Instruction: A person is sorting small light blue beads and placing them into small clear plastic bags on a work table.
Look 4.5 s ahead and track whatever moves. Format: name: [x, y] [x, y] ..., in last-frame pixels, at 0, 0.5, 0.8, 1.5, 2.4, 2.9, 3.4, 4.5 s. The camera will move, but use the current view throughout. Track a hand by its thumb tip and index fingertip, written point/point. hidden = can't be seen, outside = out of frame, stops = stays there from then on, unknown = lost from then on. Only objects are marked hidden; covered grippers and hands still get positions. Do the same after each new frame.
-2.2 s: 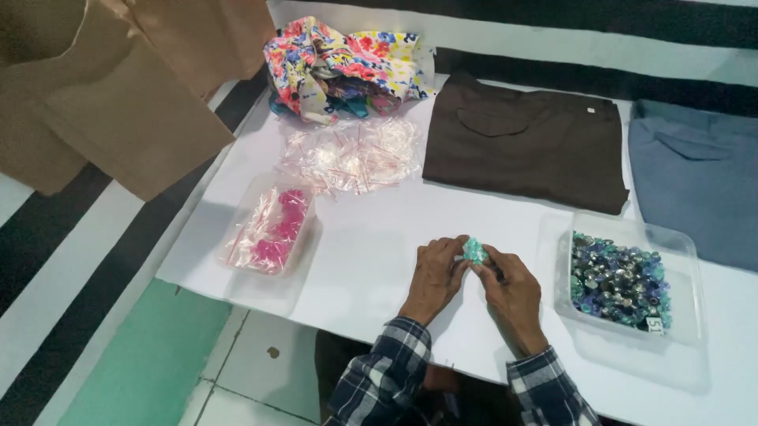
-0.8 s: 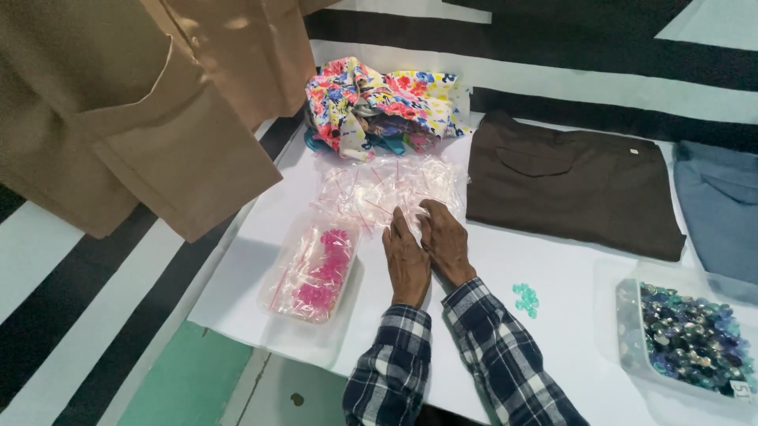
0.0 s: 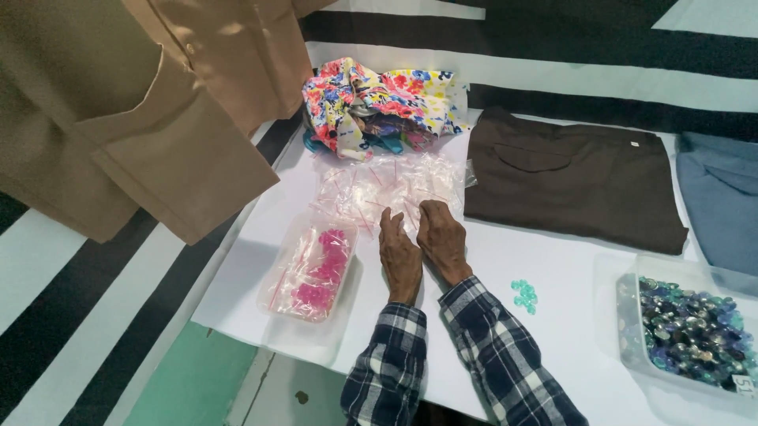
small clear zip bag: hidden [418, 203] [430, 208] [441, 207] [566, 316] [597, 338] [623, 370] [655, 366]
left hand: [400, 234]/[396, 213] [419, 225]/[414, 211] [422, 224]/[412, 211] [425, 224]/[424, 220] [539, 321]/[536, 320] [591, 355]/[571, 317] [629, 386]/[630, 371] [639, 355]/[657, 363]
right hand: [423, 210]/[421, 207] [436, 198]/[434, 195] [450, 198]/[449, 196] [464, 204]/[456, 201] [597, 338]/[586, 325] [619, 371]/[620, 372] [605, 382]/[608, 381] [665, 359]/[641, 354]

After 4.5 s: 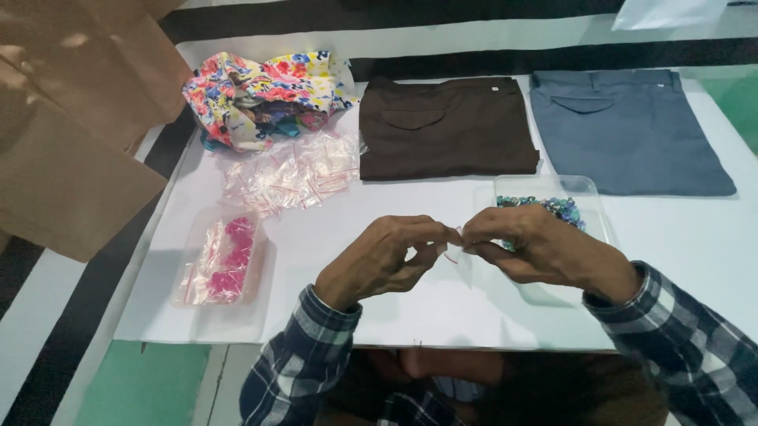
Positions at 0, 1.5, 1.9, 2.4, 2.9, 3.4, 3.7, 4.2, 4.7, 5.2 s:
small clear zip bag: [459, 251] [407, 234] [404, 239] [376, 234] [393, 226] [398, 230] [395, 228] [382, 229] [390, 232] [393, 237]
left hand: [440, 245]/[453, 246] [389, 236]/[397, 231] [390, 230]/[397, 224] [366, 232]/[372, 224] [383, 231]/[389, 224] [386, 229]/[392, 223] [387, 231]/[390, 225] [372, 228]/[376, 222] [379, 233]/[383, 226] [380, 237]/[385, 230]
right hand: [472, 245]/[457, 247] [406, 254]/[397, 175] [405, 271]/[396, 257] [424, 251]/[425, 233] [431, 248]/[428, 239] [415, 224]/[410, 210] [406, 221]/[392, 206] [424, 236]/[418, 223] [429, 242]/[425, 233] [422, 227]/[414, 216]

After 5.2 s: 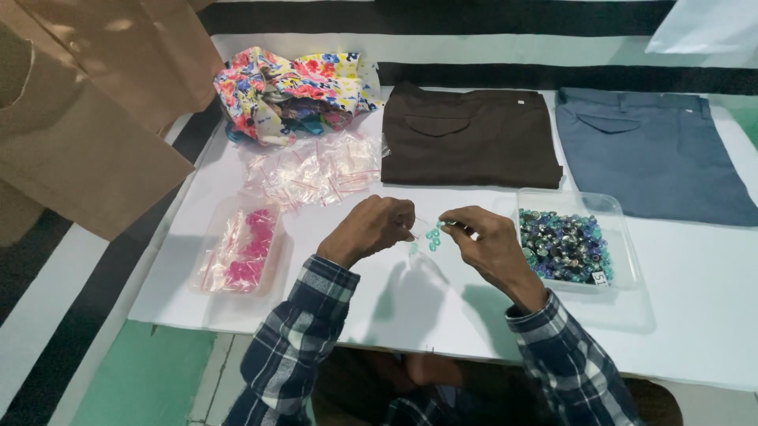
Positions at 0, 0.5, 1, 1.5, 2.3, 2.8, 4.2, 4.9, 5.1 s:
small clear zip bag: [417, 237] [410, 235] [408, 234] [416, 238] [400, 233] [402, 235] [435, 242] [437, 273] [429, 269]
bunch of light blue beads: [435, 235] [432, 240] [431, 241] [425, 239] [399, 242] [401, 246] [444, 262] [438, 287] [429, 280]
left hand: [404, 236]/[410, 229] [398, 233]/[402, 227] [396, 235]/[400, 230] [404, 237]/[407, 232] [391, 234]/[393, 229] [393, 235]/[396, 230] [443, 267]/[426, 193] [437, 259]/[441, 253] [426, 256]/[432, 251]
right hand: [447, 228]/[439, 217] [446, 219]/[437, 206] [445, 243]/[439, 234] [436, 226]/[430, 212] [426, 247]/[422, 241] [434, 245]/[430, 236] [436, 240]/[439, 225] [441, 252]/[438, 256] [444, 260]/[433, 244]

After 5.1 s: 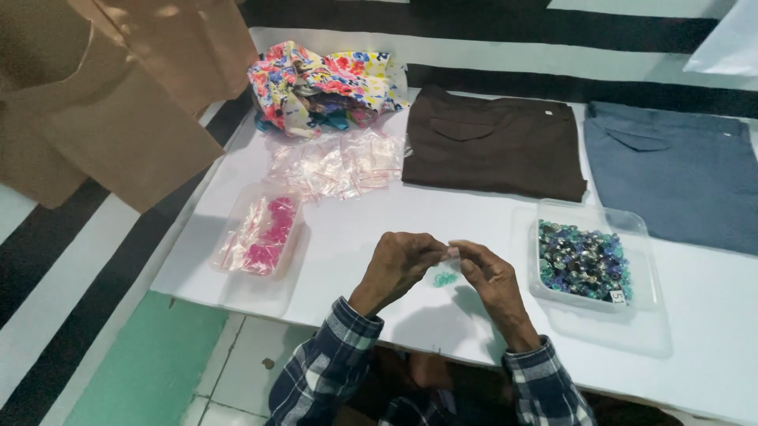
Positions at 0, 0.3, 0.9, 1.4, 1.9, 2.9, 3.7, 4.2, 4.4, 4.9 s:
small clear zip bag: [447, 269] [433, 252] [419, 261] [319, 241] [275, 230] [278, 236] [274, 240] stops
bunch of light blue beads: [445, 279] [442, 259] [430, 267] [330, 246] [280, 231] [280, 238] [277, 243] stops
left hand: [445, 256]/[451, 251] [415, 240]/[416, 237] [389, 246]/[392, 245] [276, 225]/[274, 219] [246, 215]/[235, 203] [303, 213]/[305, 206] [569, 238]/[592, 236] [556, 239]/[563, 238] [562, 241]/[564, 241] [559, 237]/[571, 234]
right hand: [462, 261]/[453, 244] [451, 251]/[451, 235] [431, 262]/[429, 253] [324, 242]/[327, 233] [274, 238]/[267, 220] [362, 251]/[364, 234] [612, 246]/[592, 240] [587, 244]/[590, 244] [595, 251]/[605, 254] [608, 243]/[601, 235]

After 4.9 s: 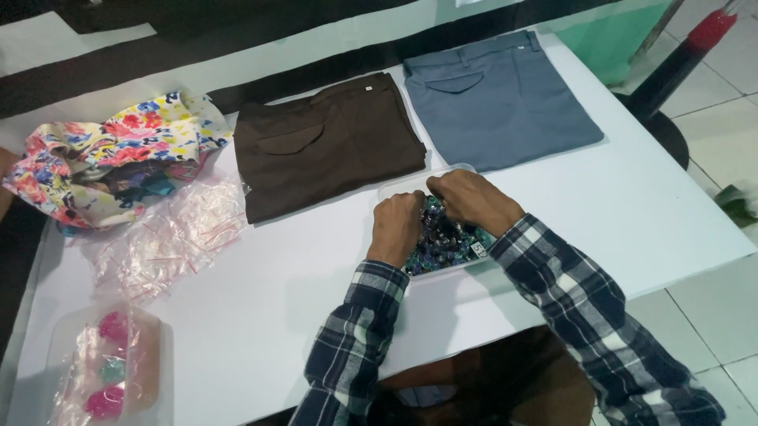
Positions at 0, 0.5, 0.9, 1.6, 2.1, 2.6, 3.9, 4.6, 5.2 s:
few light blue beads: hidden hidden hidden [426, 198] [425, 203] [432, 199] [423, 212] [292, 259] [296, 251]
left hand: [407, 213]/[417, 205] [407, 215]/[415, 199] [407, 217]/[415, 205] [409, 209]/[419, 193] [413, 203]/[423, 194] [414, 201]/[424, 196] [417, 221]/[424, 207] [296, 265]/[292, 255] [295, 262]/[291, 245]
right hand: [447, 202]/[441, 194] [443, 204]/[442, 201] [445, 194]/[436, 195] [435, 194]/[428, 193] [433, 194]/[427, 198] [436, 200]/[430, 189] [428, 218]/[419, 200] [298, 254]/[292, 253] [303, 254]/[291, 244]

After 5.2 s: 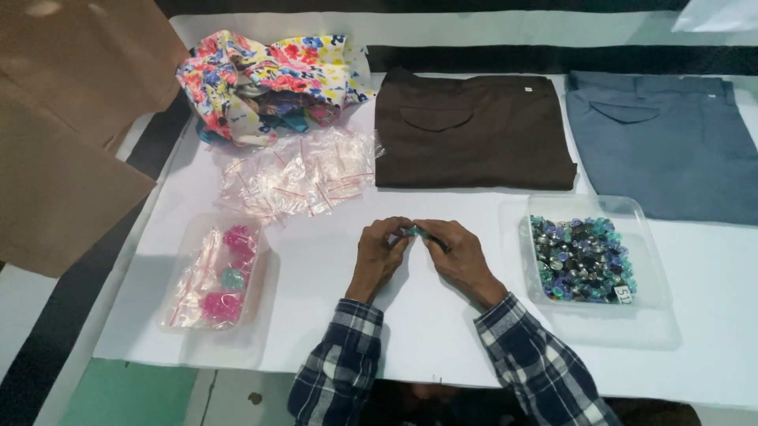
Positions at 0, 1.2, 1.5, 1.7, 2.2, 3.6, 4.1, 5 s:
few light blue beads: hidden hidden hidden hidden hidden [581, 217] [444, 261] [432, 254]
left hand: [410, 240]/[413, 223] [528, 239]/[551, 228] [545, 230]/[553, 228] [544, 224]/[547, 229] [539, 216]/[547, 217] [575, 221]/[584, 212] [437, 266]/[436, 257] [414, 244]/[411, 234]
right hand: [425, 237]/[416, 222] [547, 230]/[545, 231] [586, 230]/[588, 232] [595, 225]/[586, 230] [579, 228]/[578, 229] [586, 220]/[577, 208] [452, 265]/[448, 251] [454, 267]/[449, 252]

